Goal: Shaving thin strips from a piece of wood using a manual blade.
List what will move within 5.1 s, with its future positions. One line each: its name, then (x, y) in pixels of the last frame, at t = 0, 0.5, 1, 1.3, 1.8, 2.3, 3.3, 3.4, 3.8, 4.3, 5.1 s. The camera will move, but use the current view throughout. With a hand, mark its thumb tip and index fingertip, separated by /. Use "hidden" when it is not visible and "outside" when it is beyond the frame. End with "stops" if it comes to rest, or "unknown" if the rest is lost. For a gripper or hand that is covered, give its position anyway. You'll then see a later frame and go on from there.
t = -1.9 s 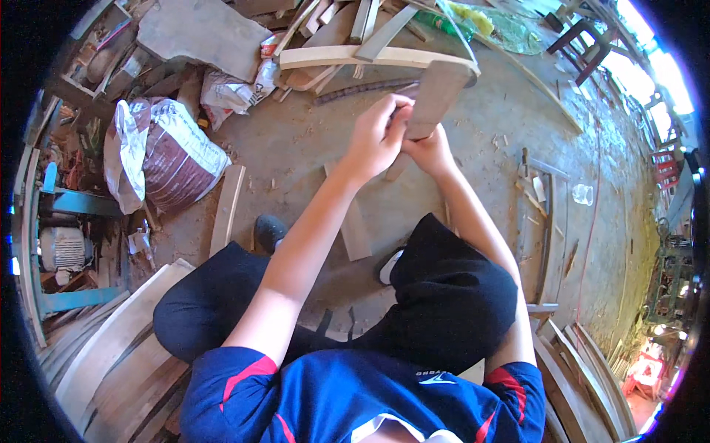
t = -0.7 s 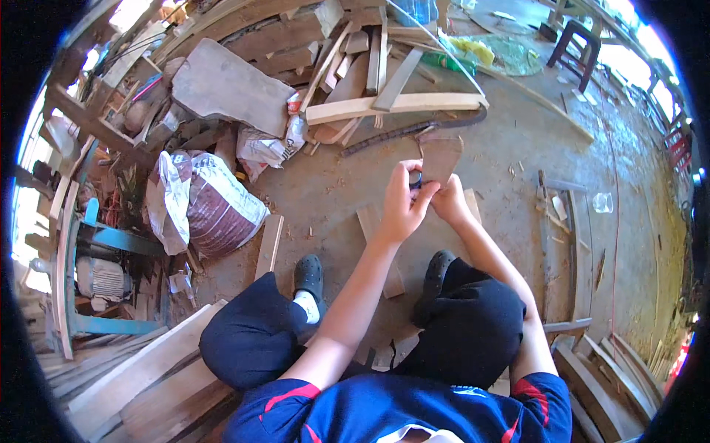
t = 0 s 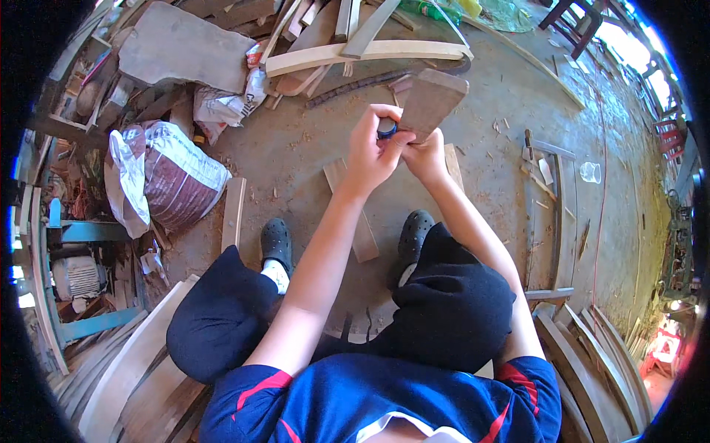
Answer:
long dark wooden plank: (425, 113) (438, 116) (447, 117) (446, 116) (452, 116) (448, 112) (450, 116) (451, 113) (435, 113) (451, 114) (449, 110)
blue-handled blade tool: (386, 130) (393, 130) (407, 124) (409, 121) (417, 119) (415, 117) (417, 118) (417, 116) (405, 117) (418, 116) (414, 115)
short pale wooden block with carved marks: (352, 212) (352, 212) (352, 212) (350, 207) (341, 214) (341, 219) (356, 215) (342, 243) (349, 286) (344, 277) (350, 148)
left hand: (414, 131)/(397, 114) (422, 137)/(405, 121) (374, 231)/(337, 223) (376, 233)/(340, 226) (359, 233)/(333, 233) (345, 225)/(353, 225) (347, 298)/(344, 242) (328, 303)/(351, 268) (347, 282)/(362, 280) (341, 282)/(358, 279) (350, 260)/(365, 198)
right hand: (383, 137)/(387, 131) (388, 142)/(395, 129) (393, 135)/(402, 123) (394, 134)/(403, 122) (402, 130)/(410, 119) (401, 125)/(406, 118) (403, 130)/(412, 123) (403, 129)/(411, 121) (391, 128)/(400, 124) (402, 128)/(410, 118) (400, 129)/(408, 123)

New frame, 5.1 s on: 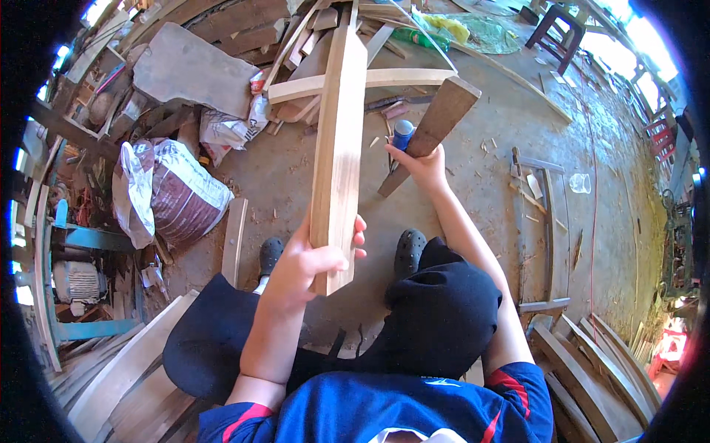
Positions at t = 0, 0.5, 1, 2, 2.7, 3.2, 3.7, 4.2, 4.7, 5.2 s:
long dark wooden plank: (432, 131) (441, 134) (443, 142) (440, 145) (437, 143) (436, 143) (441, 141) (441, 146) (441, 140) (438, 136)
short pale wooden block with carved marks: (338, 161) (340, 170) (343, 217) (331, 213) (331, 213) (331, 213) (331, 213) (341, 212) (336, 211) (329, 152)
left hand: (338, 257)/(352, 206) (353, 232)/(340, 193) (342, 256)/(329, 225) (240, 411)/(493, 403) outside (373, 431)/(405, 423) (363, 204)/(350, 198) (348, 246)/(321, 234) (333, 220)/(354, 235) (285, 197)/(341, 220)

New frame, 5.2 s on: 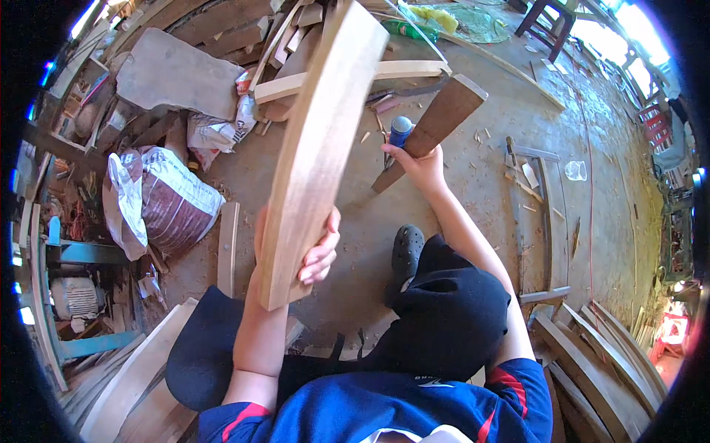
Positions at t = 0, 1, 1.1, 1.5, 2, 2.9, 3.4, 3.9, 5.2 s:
long dark wooden plank: (432, 130) (411, 132) (410, 131) (404, 131) (410, 126) (417, 129) (418, 131) (403, 131) (418, 123)
blue-handled blade tool: (398, 133) (382, 139) (381, 138) (376, 139) (385, 135) (391, 130) (387, 137) (367, 145) (388, 126)
short pale wooden block with carved marks: (314, 161) (328, 163) (310, 151) (296, 162) (340, 197) (319, 195) (327, 225) (319, 252) (319, 252)
left hand: (274, 205)/(334, 225) (321, 222)/(339, 243) (316, 222)/(336, 243) (309, 229)/(336, 258) (330, 225)/(348, 253) (305, 211)/(322, 224) (324, 239)/(313, 241) (387, 148)/(378, 129) (344, 252)/(309, 238)
right hand: (384, 149)/(392, 139) (371, 155)/(381, 148) (371, 156)/(380, 148) (368, 158)/(376, 149) (369, 153)/(378, 144) (380, 148)/(384, 133) (378, 156)/(380, 139) (372, 159)/(370, 145) (379, 143)/(386, 131)

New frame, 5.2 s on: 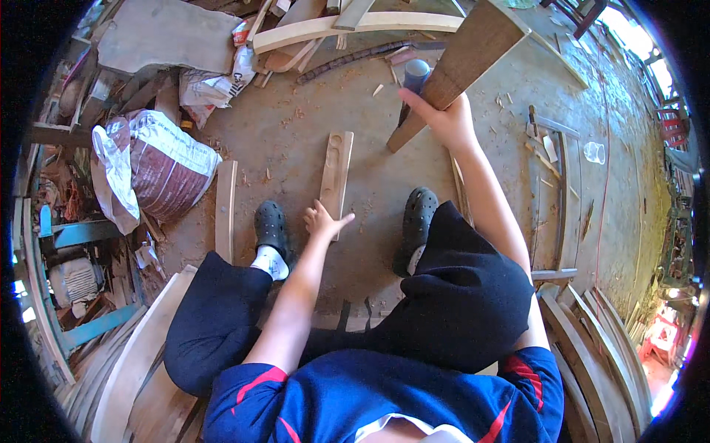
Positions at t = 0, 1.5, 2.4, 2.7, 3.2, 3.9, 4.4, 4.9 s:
long dark wooden plank: (449, 80) (456, 77) (463, 79) (464, 81) (461, 85) (449, 97) (444, 83) (445, 83)
blue-handled blade tool: (414, 79) (425, 79) (428, 85) (426, 89) (424, 93) (414, 106) stops
short pale wooden block with carved marks: (335, 184) (378, 86) (339, 169) (346, 194) (345, 184) stops
left hand: (351, 213)/(313, 197) (368, 147)/(338, 128) (343, 188)/(322, 188) (350, 216)/(324, 212) (351, 204)/(333, 192) (420, 118)/(419, 97) (422, 114)/(413, 93) (422, 110)/(413, 87)
right hand: (402, 97)/(411, 84) (414, 96)/(420, 82) (420, 100)/(425, 84) (420, 106)/(424, 84) (419, 108)/(425, 81) (415, 124)/(423, 88) (412, 123)/(421, 94) (414, 121)/(424, 88)

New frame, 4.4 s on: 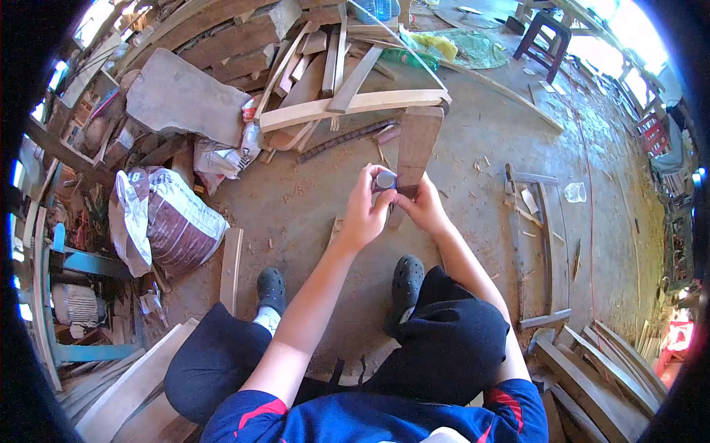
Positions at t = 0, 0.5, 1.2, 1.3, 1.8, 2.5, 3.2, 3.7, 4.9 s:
long dark wooden plank: (413, 161) (414, 160) (430, 136) (438, 136) (437, 153) (444, 158) (438, 162) (429, 171) (435, 160)
blue-handled blade tool: (384, 183) (384, 180) (393, 155) (397, 151) (405, 173) (403, 169) (398, 180) (396, 180) (405, 168)
short pale wooden block with carved marks: (336, 233) (336, 233) (336, 233) (336, 233) (336, 233) (336, 233) (336, 233) (336, 233) (346, 216)
left hand: (394, 190)/(386, 173) (393, 187)/(385, 168) (393, 169)/(386, 146) (396, 173)/(388, 150) (411, 182)/(406, 164) (407, 177)/(401, 160) (406, 186)/(395, 168) (360, 258)/(334, 239) (334, 267)/(308, 233)
right hand: (387, 198)/(394, 172) (389, 196)/(397, 166) (414, 168)/(420, 148) (418, 169)/(423, 150) (419, 182)/(419, 165) (413, 194)/(417, 178) (405, 197)/(408, 176) (390, 199)/(395, 182) (397, 185)/(400, 177)

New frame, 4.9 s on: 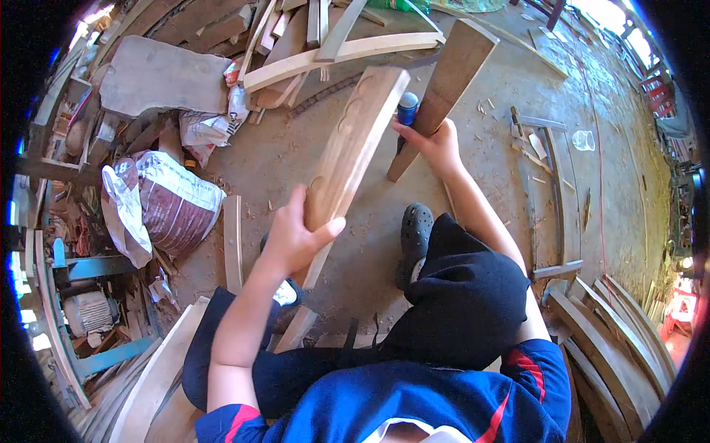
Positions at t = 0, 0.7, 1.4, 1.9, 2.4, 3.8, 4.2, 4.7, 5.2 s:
long dark wooden plank: (438, 101) (435, 100) (413, 104) (412, 101) (409, 100) (429, 96) (432, 95) (447, 94) (450, 99)
blue-handled blade tool: (406, 111) (403, 111) (385, 121) (383, 119) (384, 124) (397, 120) (399, 122) (422, 119) (414, 122)
short pale wooden block with carved marks: (346, 166) (301, 141) (290, 154) (299, 149) (344, 180) (310, 150) (329, 154) (376, 152) (325, 205)
left hand: (338, 224)/(306, 190) (331, 229)/(296, 200) (310, 218)/(286, 188) (332, 219)/(300, 193) (350, 217)/(319, 201) (348, 215)/(312, 197) (357, 217)/(322, 198) (383, 214)/(344, 194) (340, 218)/(317, 222)
right hand: (398, 129)/(402, 120) (395, 130)/(400, 123) (378, 137)/(391, 129) (378, 136)/(388, 125) (377, 137)/(386, 123) (392, 135)/(403, 122) (394, 135)/(406, 122) (407, 128)/(417, 116) (407, 133)/(419, 110)

